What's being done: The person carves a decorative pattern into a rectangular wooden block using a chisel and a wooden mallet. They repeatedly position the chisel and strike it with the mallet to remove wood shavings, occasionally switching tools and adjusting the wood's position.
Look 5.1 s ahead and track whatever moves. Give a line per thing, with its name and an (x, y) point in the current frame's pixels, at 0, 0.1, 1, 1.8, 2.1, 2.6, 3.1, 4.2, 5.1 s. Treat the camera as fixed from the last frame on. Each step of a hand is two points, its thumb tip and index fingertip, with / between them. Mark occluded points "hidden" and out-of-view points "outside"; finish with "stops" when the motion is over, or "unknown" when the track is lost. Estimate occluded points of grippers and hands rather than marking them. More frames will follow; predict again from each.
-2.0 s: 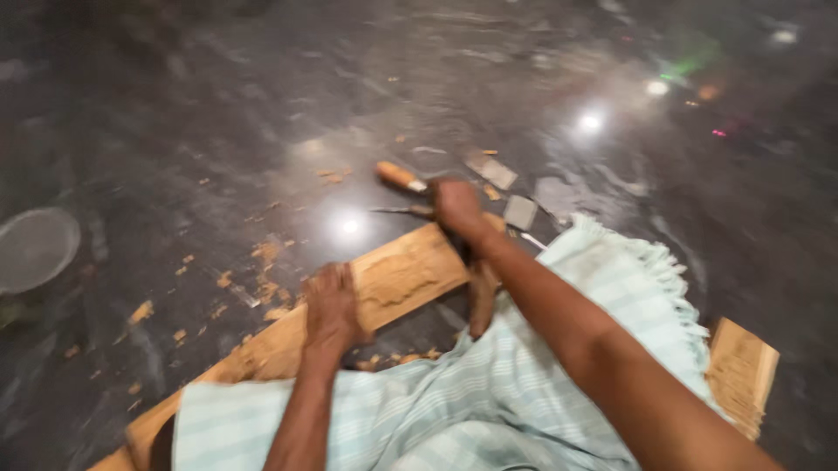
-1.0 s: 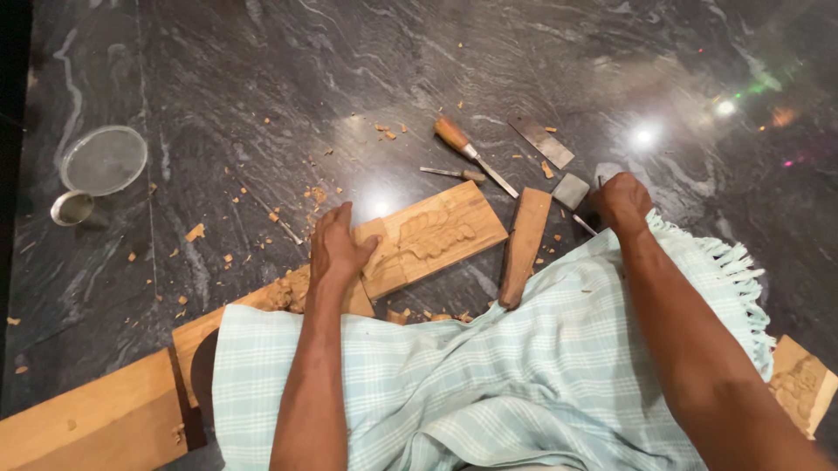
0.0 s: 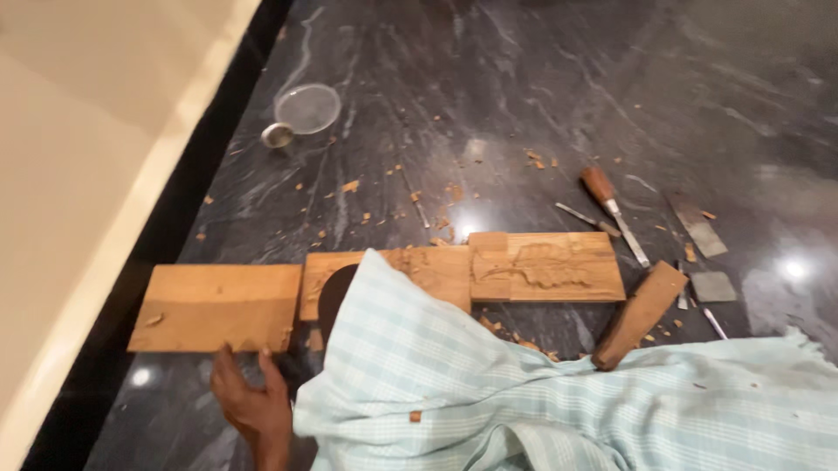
wooden mallet: (640, 314) (640, 314) (640, 314) (628, 301) (647, 322) (645, 324) (675, 315) (619, 229) (700, 227)
long thin dark metal chisel: (414, 196) (414, 196) (364, 235) (457, 191) (493, 223) (494, 217) (498, 222) (512, 234) (499, 233)
left hand: (266, 351)/(228, 340) (277, 387)/(235, 375) (366, 205)/(352, 207) (463, 189)/(466, 187) (504, 234)/(505, 229) (505, 256)/(505, 255) (507, 258)/(509, 257) stops
right hand: (646, 248)/(658, 235) (655, 247)/(668, 237) (811, 277)/(815, 261) (598, 306)/(664, 293) (632, 316)/(628, 325) (628, 317)/(626, 317) (620, 328)/(645, 300) (596, 259)/(603, 199) (624, 265)/(683, 200)

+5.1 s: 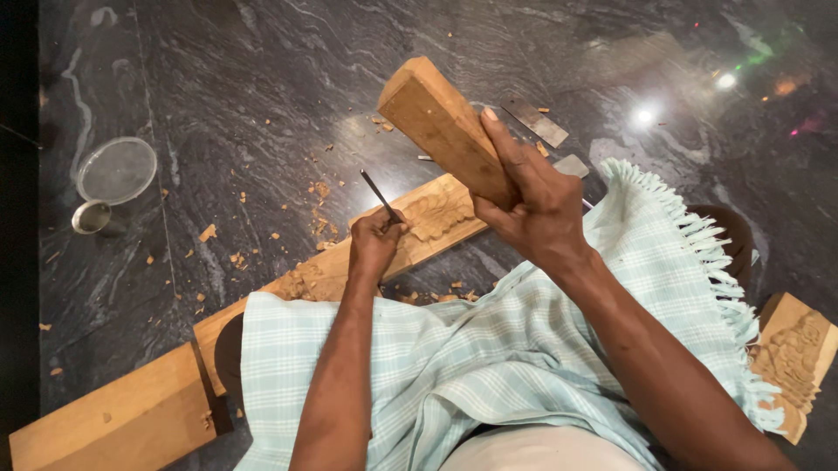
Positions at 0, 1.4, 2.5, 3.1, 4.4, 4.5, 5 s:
wooden mallet: (454, 140) (483, 155) (494, 178) (487, 183) (479, 116) (477, 114) (431, 143)
long thin dark metal chisel: (384, 200) (351, 190) (406, 169) (411, 172) (422, 181) (425, 183) (421, 188)
left hand: (403, 226)/(404, 224) (389, 206)/(390, 199) (416, 213)/(422, 209) (415, 214)/(423, 211) (408, 212)/(420, 214) (410, 216)/(419, 218) (413, 218)/(420, 221)
right hand: (478, 190)/(488, 113) (496, 208)/(517, 133) (507, 228)/(523, 159) (501, 234)/(514, 162) (493, 176)/(515, 87) (494, 171)/(512, 83) (480, 176)/(442, 120)

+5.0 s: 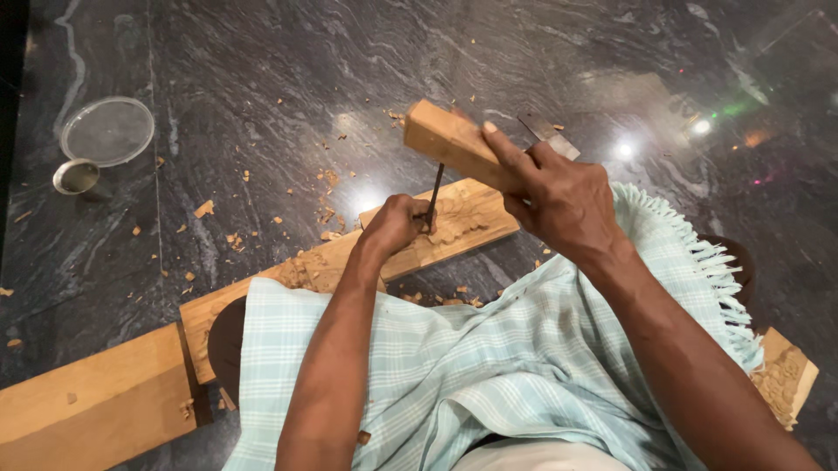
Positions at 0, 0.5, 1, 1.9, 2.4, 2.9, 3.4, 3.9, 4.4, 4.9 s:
wooden mallet: (471, 152) (480, 125) (474, 157) (521, 159) (504, 176) (464, 167) (483, 171) (513, 204) stops
long thin dark metal chisel: (435, 195) (436, 195) (433, 207) (410, 186) (422, 198) (430, 210) (430, 218) (444, 246) (400, 201) (369, 206)
left hand: (423, 224)/(430, 227) (420, 220)/(430, 227) (415, 226)/(427, 227) (414, 222)/(425, 217) (416, 226)/(426, 226) (409, 226)/(425, 223) (415, 232)/(425, 231) (434, 250)/(439, 245) (411, 234)/(408, 236) (405, 225)/(409, 226)
right hand: (512, 191)/(490, 131) (507, 171)/(511, 103) (501, 206)/(505, 144) (530, 212)/(563, 142) (517, 225)/(545, 159) (490, 215)/(500, 159) (503, 229)/(518, 159) (500, 237)/(525, 224) stops

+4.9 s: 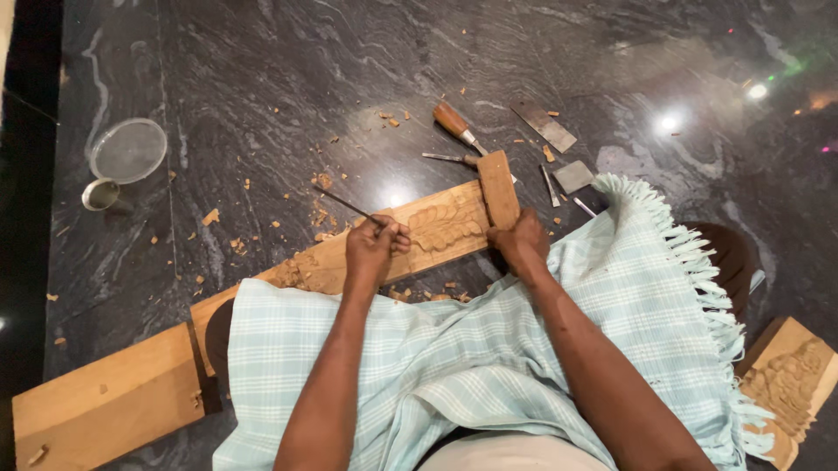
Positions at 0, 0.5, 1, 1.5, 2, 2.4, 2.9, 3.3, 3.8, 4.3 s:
wooden mallet: (499, 199) (500, 198) (503, 197) (503, 201) (567, 206) (564, 215) (561, 214) (555, 209) (530, 186) (480, 188)
long thin dark metal chisel: (357, 209) (382, 220) (389, 213) (428, 184) (442, 190) (444, 190) (444, 190) (450, 195) (447, 189) (450, 205)
left hand: (394, 225)/(397, 226) (412, 230)/(414, 229) (412, 229)/(416, 228) (421, 220)/(425, 222) (426, 224)/(428, 229) (430, 224)/(432, 228) (428, 224)/(431, 230) (429, 226)/(432, 231) (426, 225)/(429, 229) (420, 232)/(422, 234)
right hand: (489, 231)/(518, 219) (490, 231)/(517, 217) (494, 230)/(517, 219) (498, 235)/(516, 225) (539, 242)/(556, 225) (538, 256)/(561, 238) (534, 256)/(560, 236) (528, 253)/(559, 231) (506, 247)/(549, 195) (503, 238)/(498, 179)

